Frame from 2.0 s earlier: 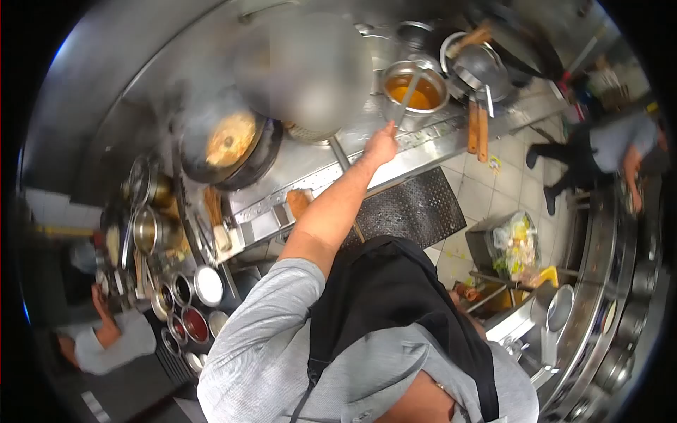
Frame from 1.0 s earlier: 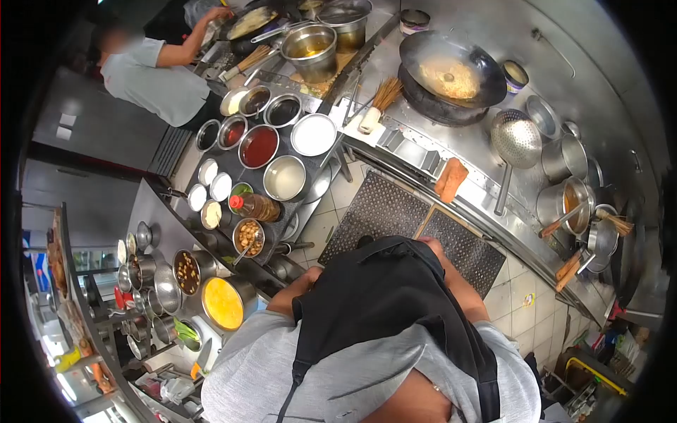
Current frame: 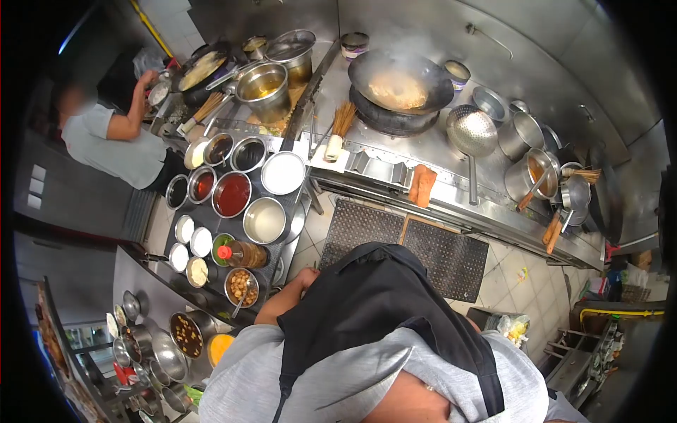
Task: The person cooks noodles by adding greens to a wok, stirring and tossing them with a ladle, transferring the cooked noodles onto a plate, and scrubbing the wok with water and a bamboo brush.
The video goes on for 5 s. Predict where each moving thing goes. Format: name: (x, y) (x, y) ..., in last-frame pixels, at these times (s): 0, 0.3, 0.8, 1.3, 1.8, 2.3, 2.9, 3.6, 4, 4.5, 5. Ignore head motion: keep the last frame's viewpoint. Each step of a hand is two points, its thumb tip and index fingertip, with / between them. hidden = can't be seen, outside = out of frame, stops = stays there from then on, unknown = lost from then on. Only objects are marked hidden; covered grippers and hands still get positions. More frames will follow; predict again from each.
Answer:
left hand: (325, 278)/(322, 279) (315, 288)/(312, 285) (316, 283)/(312, 286) (323, 282)/(320, 281) (333, 271)/(333, 267) (252, 292)/(254, 288) (217, 261)/(213, 256) (225, 248)/(228, 250) (226, 246)/(226, 247) (223, 254)/(221, 247) (227, 250)/(226, 248)
right hand: (424, 294)/(423, 297) (417, 267)/(415, 270) (401, 263)/(400, 265) (417, 281)/(419, 279) (440, 249)/(438, 252) (421, 241)/(420, 245) (390, 248)/(390, 251) (385, 252)/(385, 256) (386, 255)/(385, 259) stops

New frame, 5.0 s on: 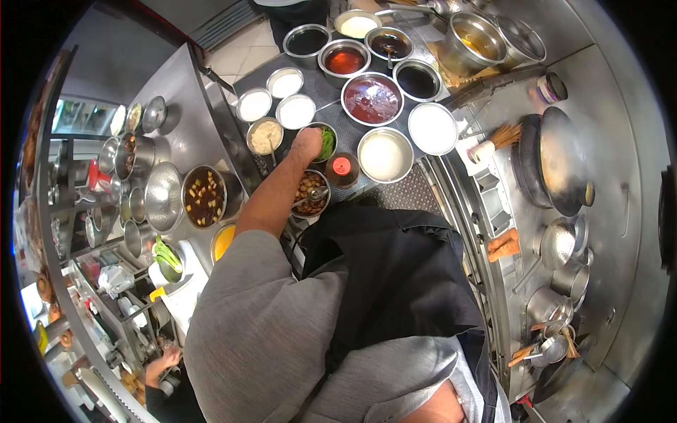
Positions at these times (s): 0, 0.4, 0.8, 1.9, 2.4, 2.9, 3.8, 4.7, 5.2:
long steel ladle with wooden handle: hidden hidden hidden hidden hidden hidden (578, 211) (545, 169) (549, 173)
handful of chopped greens: hidden hidden (309, 138) (295, 126) (378, 91) (566, 147) (571, 177) (571, 177) hidden
left hand: (316, 141)/(315, 138) (319, 144)/(315, 139) (313, 142)/(308, 143) (305, 128)/(308, 128) (412, 91)/(411, 92) (590, 150)/(586, 139) (565, 248)/(572, 234) (536, 175)/(542, 163) (543, 176)/(552, 165)
right hand: (432, 268)/(428, 267) (430, 269)/(426, 269) (429, 269)/(425, 268) (429, 268)/(425, 266) (437, 272)/(435, 268) (498, 323)/(496, 319) (559, 248)/(565, 245) (551, 200)/(550, 206) (555, 198)/(554, 202)

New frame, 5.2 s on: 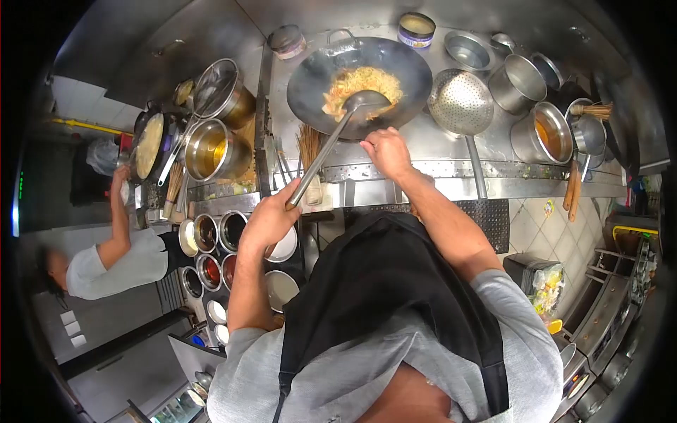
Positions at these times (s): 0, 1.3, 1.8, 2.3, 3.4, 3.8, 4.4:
long steel ladle with wooden handle: (329, 146) (318, 158) (322, 150) (321, 131) (317, 147) (332, 145) (337, 104)
stir-fried noodles: (363, 90) (356, 91) (366, 97) (360, 81) (366, 90) (358, 76) (360, 79)
left hand: (299, 208)/(296, 176) (291, 211)/(293, 179) (299, 208)/(296, 178) (333, 167)/(320, 152) (297, 208)/(293, 180) (318, 192)/(313, 167) (332, 130)/(328, 108)

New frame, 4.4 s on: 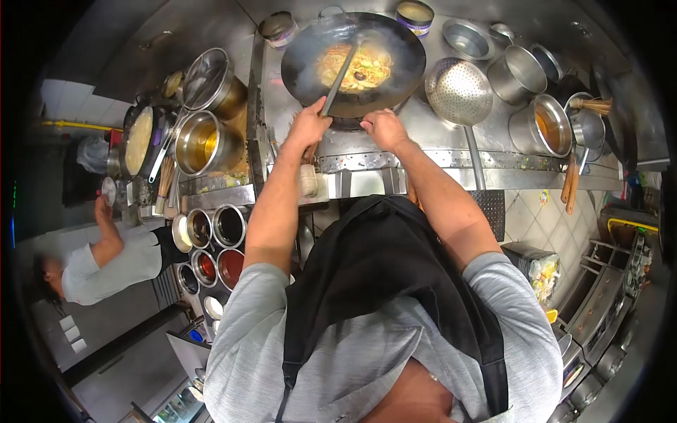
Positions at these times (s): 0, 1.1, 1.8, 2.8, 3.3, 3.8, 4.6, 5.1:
long steel ladle with wooden handle: (333, 93) (311, 113) (333, 130) (331, 131) (343, 138) (324, 85) (300, 125) (321, 136)
black wok: (353, 65) (354, 65) (352, 65) (351, 65) (352, 65) (353, 65) (356, 73) (364, 96)
stir-fried noodles: (355, 67) (354, 76) (351, 71) (349, 73) (349, 70) (355, 71) (352, 85) (349, 64)
left hand: (328, 120)/(323, 96) (299, 169)/(292, 143) (335, 195)/(325, 174) (333, 196)/(323, 179) (329, 195)/(320, 173) (323, 126)/(313, 112) (270, 189)/(264, 163) (304, 202)/(297, 176)
right hand: (362, 123)/(366, 125) (362, 124)/(366, 125) (363, 123)/(366, 125) (363, 124)/(366, 124) (364, 124)/(366, 124) (364, 124)/(365, 123) (366, 133)/(369, 131) (376, 188)/(379, 184)

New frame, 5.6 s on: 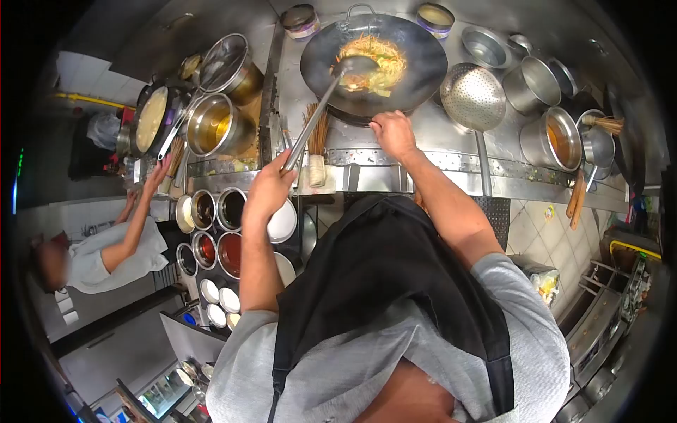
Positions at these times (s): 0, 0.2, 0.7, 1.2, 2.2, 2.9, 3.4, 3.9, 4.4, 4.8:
long steel ladle with wooden handle: (316, 114) (317, 102) (325, 67) (337, 75) (332, 74) (333, 77) (308, 84) (379, 71) (563, 146) (557, 159)
left hand: (294, 174)/(288, 155) (320, 146)/(308, 130) (325, 99)/(314, 84) (316, 111)/(312, 93) (324, 112)/(319, 97) (298, 106)/(310, 83) (293, 136)/(286, 118) (353, 138)/(348, 111) (540, 165)/(545, 147) (523, 192)/(528, 172)
right hand: (371, 126)/(375, 125) (372, 121)/(375, 121) (389, 129)/(387, 111) (443, 239)/(441, 236) (445, 244)/(443, 243) (442, 241)/(440, 241) (440, 242)/(439, 242) (443, 240)/(442, 238) (458, 282)/(455, 281) (469, 269)/(464, 270)

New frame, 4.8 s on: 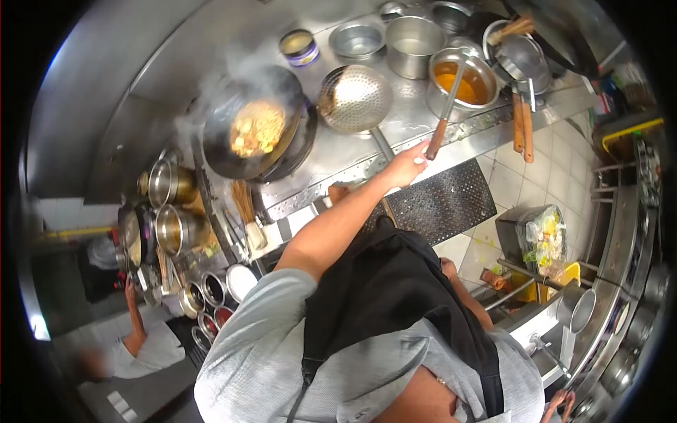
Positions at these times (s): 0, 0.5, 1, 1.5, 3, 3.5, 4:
long steel ladle with wooden handle: (450, 103) (450, 103) (450, 103) (450, 103) (450, 103) (450, 103) (461, 95)
orange cloth: (338, 194) (344, 207) (322, 247) (297, 312) (288, 318) (379, 249) (479, 213)
left hand: (427, 165)/(426, 141) (297, 271)/(298, 263) (286, 310)/(286, 297) (272, 313)/(269, 306) (267, 328)/(265, 317) (355, 242)/(360, 233) (460, 127)/(445, 115)
right hand: (434, 259)/(432, 262) (350, 210)/(353, 196) (319, 248)/(320, 229) (287, 316)/(285, 292) (285, 307)/(282, 284) (359, 253)/(362, 226) (500, 197)/(470, 193)

